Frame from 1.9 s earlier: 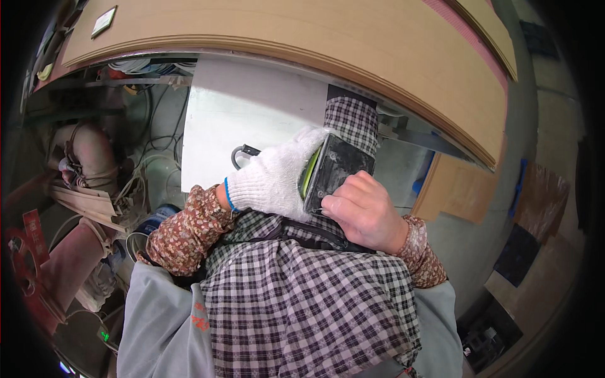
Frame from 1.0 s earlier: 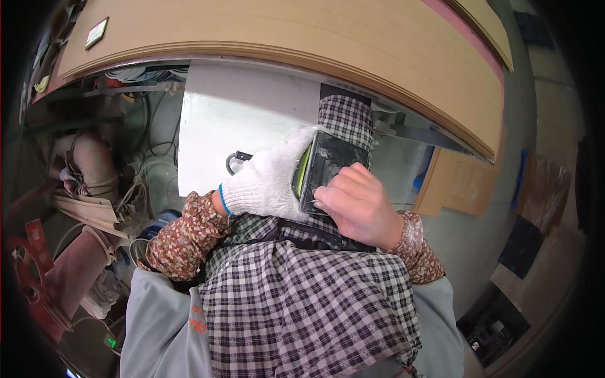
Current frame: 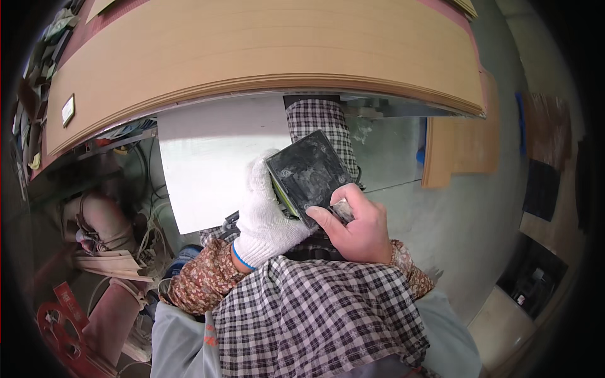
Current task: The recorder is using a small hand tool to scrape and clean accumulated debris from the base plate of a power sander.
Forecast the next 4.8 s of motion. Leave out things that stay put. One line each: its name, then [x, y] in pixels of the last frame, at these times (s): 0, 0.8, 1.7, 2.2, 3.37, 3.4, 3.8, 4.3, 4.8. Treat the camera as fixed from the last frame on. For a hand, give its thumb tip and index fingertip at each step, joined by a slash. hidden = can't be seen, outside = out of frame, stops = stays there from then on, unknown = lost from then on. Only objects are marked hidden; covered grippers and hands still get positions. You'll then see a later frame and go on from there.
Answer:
green and black power sander: [307, 177] [307, 177] [308, 178] [307, 178] [305, 178] [304, 177] [304, 178] [301, 175] [278, 178]
small metal scraper blade: [343, 210] [347, 213] [357, 209] [367, 206] [370, 194] [369, 194] [375, 189] [354, 181] [346, 153]
left hand: [321, 211]/[279, 155] [322, 212]/[276, 156] [321, 208]/[277, 157] [321, 208]/[279, 157] [316, 210]/[274, 156] [315, 210]/[274, 156] [314, 212]/[274, 156] [301, 214]/[267, 147] [265, 215]/[258, 131]
right hand: [311, 212]/[333, 203] [315, 214]/[328, 213] [325, 206]/[333, 211] [338, 203]/[341, 199] [342, 190]/[351, 185] [338, 191]/[347, 187] [344, 181]/[348, 187] [325, 187]/[342, 189] [340, 159]/[339, 158]

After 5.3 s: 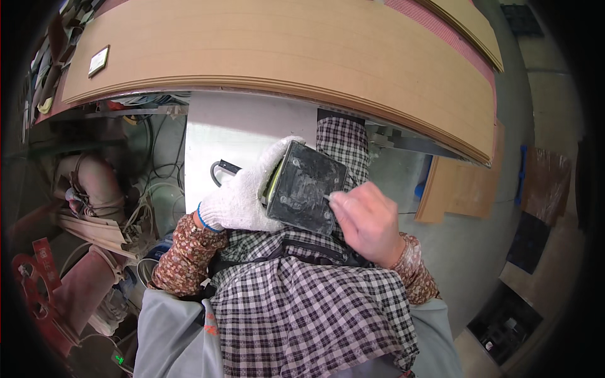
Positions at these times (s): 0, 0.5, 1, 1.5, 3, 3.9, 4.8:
green and black power sander: [304, 187] [311, 185] [314, 186] [312, 188] [315, 194] [315, 193] [313, 188]
small metal scraper blade: [329, 198] [334, 188] [323, 213] [342, 184] [336, 175] [322, 191] [313, 193]
left hand: [282, 224]/[291, 138] [290, 220]/[295, 140] [291, 226]/[294, 143] [295, 229]/[294, 144] [296, 233]/[293, 152] stops
right hand: [337, 203]/[336, 193] [343, 203]/[345, 198] [339, 222]/[335, 217] [345, 192]/[345, 188] [343, 183]/[342, 176] [332, 199]/[330, 195] [319, 199]/[320, 196]

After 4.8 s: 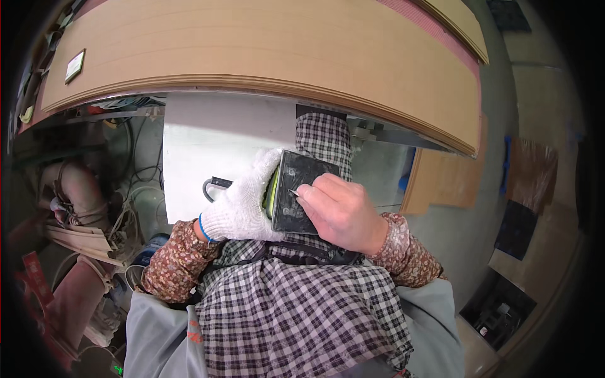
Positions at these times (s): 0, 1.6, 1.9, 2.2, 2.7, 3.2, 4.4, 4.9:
green and black power sander: [295, 187] [298, 196] [297, 195] [300, 188] [296, 190] [301, 189] [310, 201] [311, 201]
small metal scraper blade: [295, 193] [301, 160] [300, 170] [292, 205] [300, 198] [298, 205] [312, 228] [317, 227]
left hand: [284, 234]/[276, 152] [286, 237]/[281, 154] [286, 238]/[282, 155] [281, 239]/[276, 155] [283, 235]/[276, 153] [306, 230]/[284, 164] [310, 229]/[286, 175] [312, 227]/[289, 176]
right hand: [302, 199]/[303, 196] [304, 169]/[306, 164] [302, 180]/[305, 173] [300, 206]/[304, 207] [307, 203]/[312, 205] [307, 214]/[309, 216] [313, 231]/[317, 237] [317, 230]/[323, 242]

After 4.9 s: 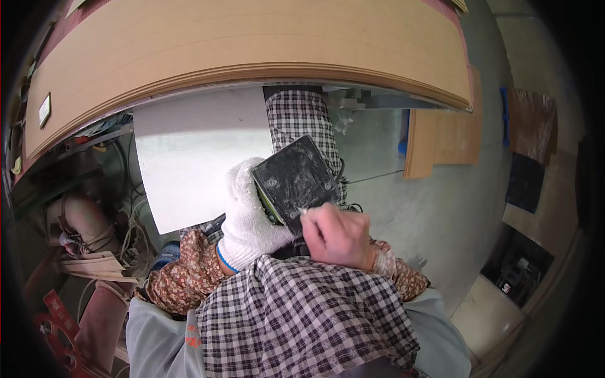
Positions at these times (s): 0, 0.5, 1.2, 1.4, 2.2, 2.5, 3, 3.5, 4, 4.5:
green and black power sander: [294, 183] [295, 184] [296, 183] [295, 182] [291, 181] [289, 179] [288, 182] [297, 183] [298, 181] [270, 174]
small metal scraper blade: [303, 211] [307, 210] [307, 212] [324, 185] [306, 192] [303, 188] [308, 157] [330, 123] [335, 116] outside
left hand: [302, 210]/[265, 162] [303, 209]/[264, 160] [303, 212]/[264, 161] [303, 212]/[261, 160] [300, 212]/[263, 158] [303, 213]/[263, 163] [302, 213]/[263, 159] [302, 215]/[264, 158] [304, 204]/[268, 155] [284, 203]/[237, 156]
right hand: [304, 213]/[313, 225] [306, 212]/[316, 221] [311, 209]/[321, 219] [322, 187]/[332, 200] [308, 193]/[320, 203] [303, 191]/[316, 200] [310, 159]/[323, 169] [327, 125]/[337, 133] [337, 116]/[345, 124] outside

